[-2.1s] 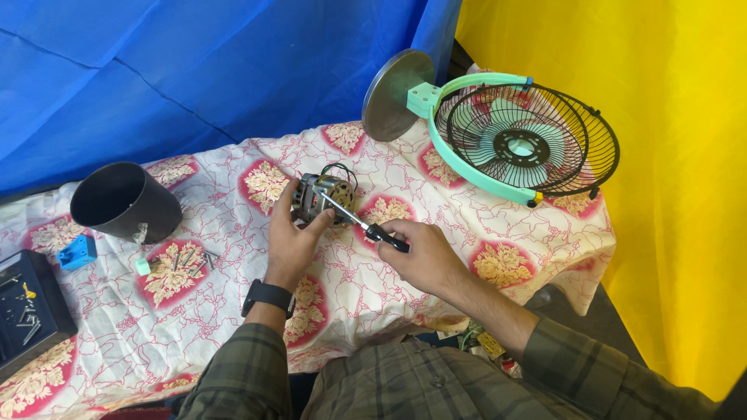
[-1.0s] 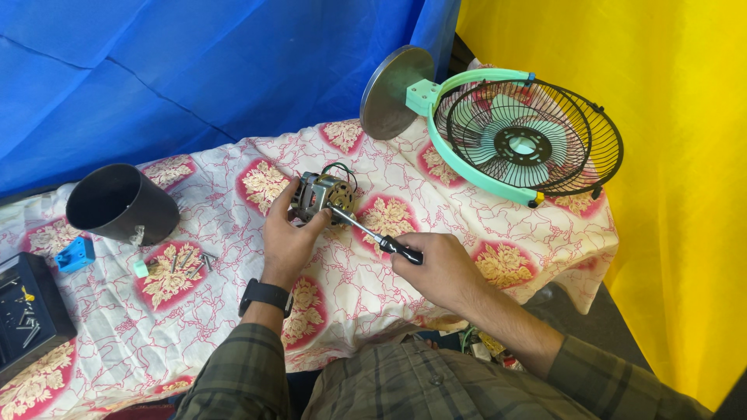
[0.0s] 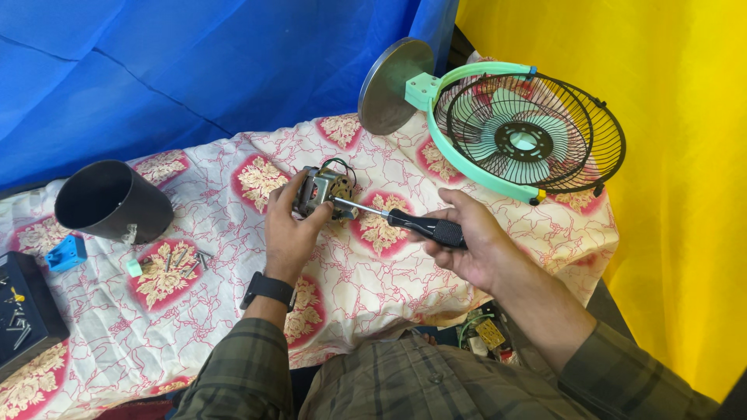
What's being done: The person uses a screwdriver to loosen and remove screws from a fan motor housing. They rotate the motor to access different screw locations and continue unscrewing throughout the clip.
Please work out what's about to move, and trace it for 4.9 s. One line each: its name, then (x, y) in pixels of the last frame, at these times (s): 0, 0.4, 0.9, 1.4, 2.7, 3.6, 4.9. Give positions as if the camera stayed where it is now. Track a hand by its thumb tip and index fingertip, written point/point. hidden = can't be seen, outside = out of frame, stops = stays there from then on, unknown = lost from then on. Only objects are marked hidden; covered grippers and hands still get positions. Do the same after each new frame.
black-handled screwdriver: (397, 218) (400, 211) (405, 210) (407, 199) (403, 190) (409, 196) (407, 204)
right hand: (445, 192)/(419, 222) (409, 217)/(422, 221) (446, 194)/(440, 202) (455, 186)/(450, 204) (440, 196)/(442, 176) (465, 201)/(465, 189) (468, 191)/(455, 206)

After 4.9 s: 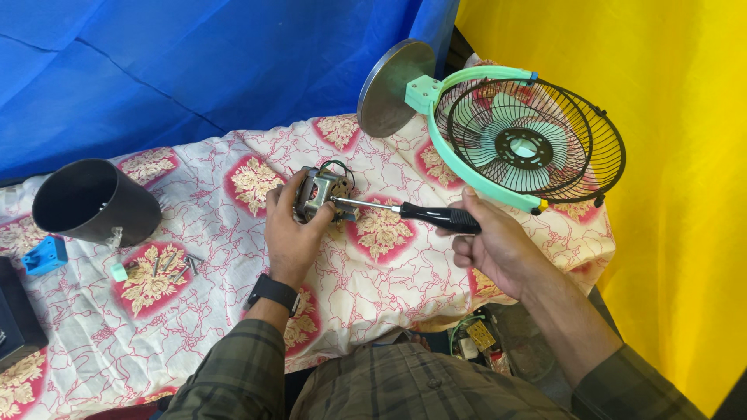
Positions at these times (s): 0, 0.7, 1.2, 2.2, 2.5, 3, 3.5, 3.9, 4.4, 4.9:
right hand: (470, 199)/(456, 213) (457, 219)/(453, 200) (464, 203)/(457, 206) (457, 201)/(453, 204) (455, 184)/(443, 207) (457, 212)/(449, 219) (459, 204)/(455, 214) (455, 199)/(452, 205) (461, 215)/(460, 201) (460, 189)/(446, 206)

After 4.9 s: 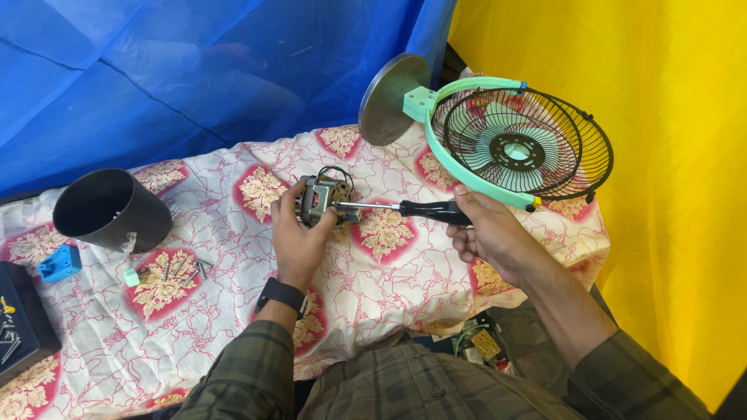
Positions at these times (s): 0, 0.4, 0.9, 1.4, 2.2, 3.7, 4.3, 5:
right hand: (455, 190)/(442, 207) (454, 198)/(445, 211) (443, 204)/(438, 224) (455, 206)/(446, 209) (461, 188)/(436, 207) (448, 210)/(445, 210) (463, 214)/(460, 202) (470, 223)/(462, 204)

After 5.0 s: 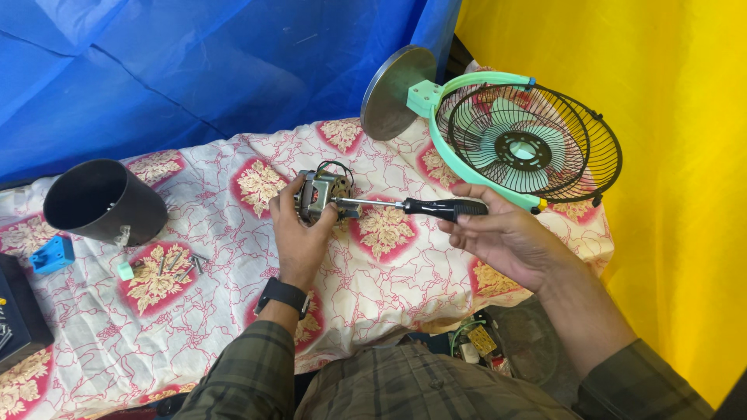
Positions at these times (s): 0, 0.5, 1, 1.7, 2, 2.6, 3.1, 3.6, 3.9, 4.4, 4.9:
black-handled screwdriver: (411, 207) (410, 215) (405, 224) (412, 212) (414, 203) (413, 201) (413, 229) (426, 204) (401, 211) (424, 225) (410, 242)
left hand: (330, 210)/(300, 176) (330, 211)/(300, 176) (330, 210)/(299, 177) (331, 211)/(300, 178) (330, 213)/(299, 178) (330, 211)/(300, 178) (328, 211)/(299, 177) (337, 210)/(301, 177) (346, 221)/(303, 174) (352, 222)/(312, 167) (352, 216)/(307, 167)
right hand: (477, 222)/(468, 203) (453, 191)/(442, 203) (446, 230)/(435, 231) (461, 204)/(458, 208) (460, 188)/(451, 198) (457, 215)/(453, 192) (430, 254)/(426, 243) (409, 223)/(421, 232) (389, 230)/(400, 242) (415, 242)/(423, 252) (409, 264)/(410, 260)

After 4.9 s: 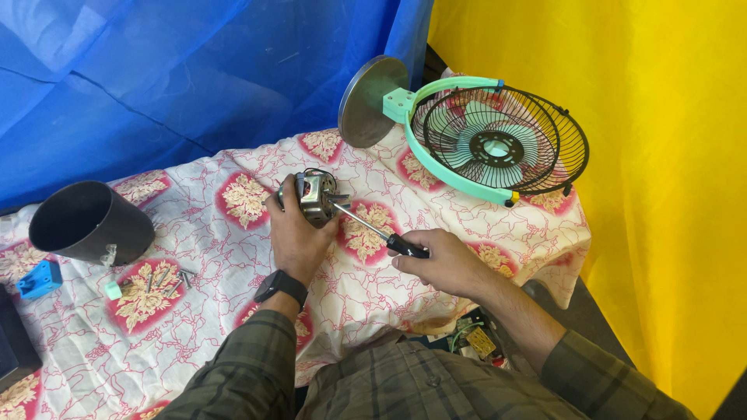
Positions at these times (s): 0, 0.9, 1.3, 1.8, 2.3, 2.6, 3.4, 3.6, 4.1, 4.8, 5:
metal fan motor: (315, 195) (290, 201) (295, 197) (297, 196) (296, 197) (296, 198) (295, 198) (294, 198) (290, 202) (298, 198) (302, 196)
black-handled screwdriver: (394, 241) (376, 245) (368, 245) (369, 239) (369, 234) (369, 233) (370, 221) (370, 218) (367, 218) (377, 218) (381, 224)
left hand: (337, 220)/(289, 176) (300, 225)/(266, 173) (302, 220)/(270, 174) (306, 217)/(271, 170) (306, 219)/(274, 171) (306, 219)/(275, 170) (304, 219)/(272, 170) (301, 221)/(271, 172) (301, 222)/(269, 176) (308, 218)/(277, 176) (311, 216)/(282, 174)
right hand: (394, 263)/(396, 260) (380, 263)/(384, 261) (375, 261)/(378, 255) (376, 254)/(374, 243) (376, 242)/(377, 240) (377, 225)/(380, 251) (409, 205)/(412, 232) (412, 227)/(411, 218) (410, 228)/(411, 214) (421, 217)/(416, 217) (421, 201)/(409, 229)

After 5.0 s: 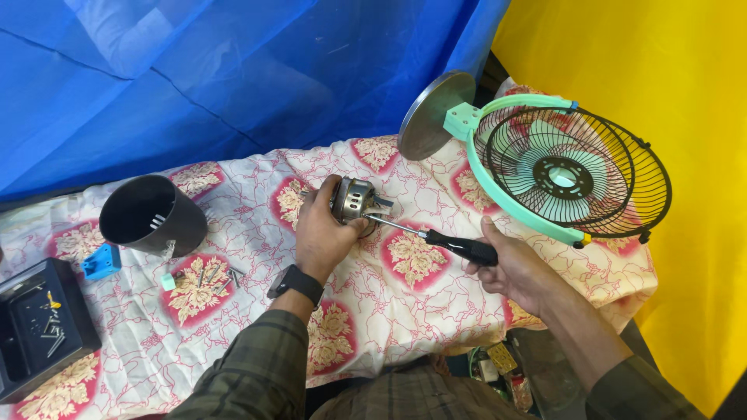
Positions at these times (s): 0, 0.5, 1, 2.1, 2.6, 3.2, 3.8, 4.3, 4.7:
right hand: (479, 220)/(462, 246) (472, 237)/(476, 227) (472, 227)/(471, 224) (492, 217)/(471, 235) (475, 212)/(467, 236) (477, 249)/(476, 243) (480, 230)/(465, 242) (473, 224)/(459, 248) (471, 229)/(464, 238)

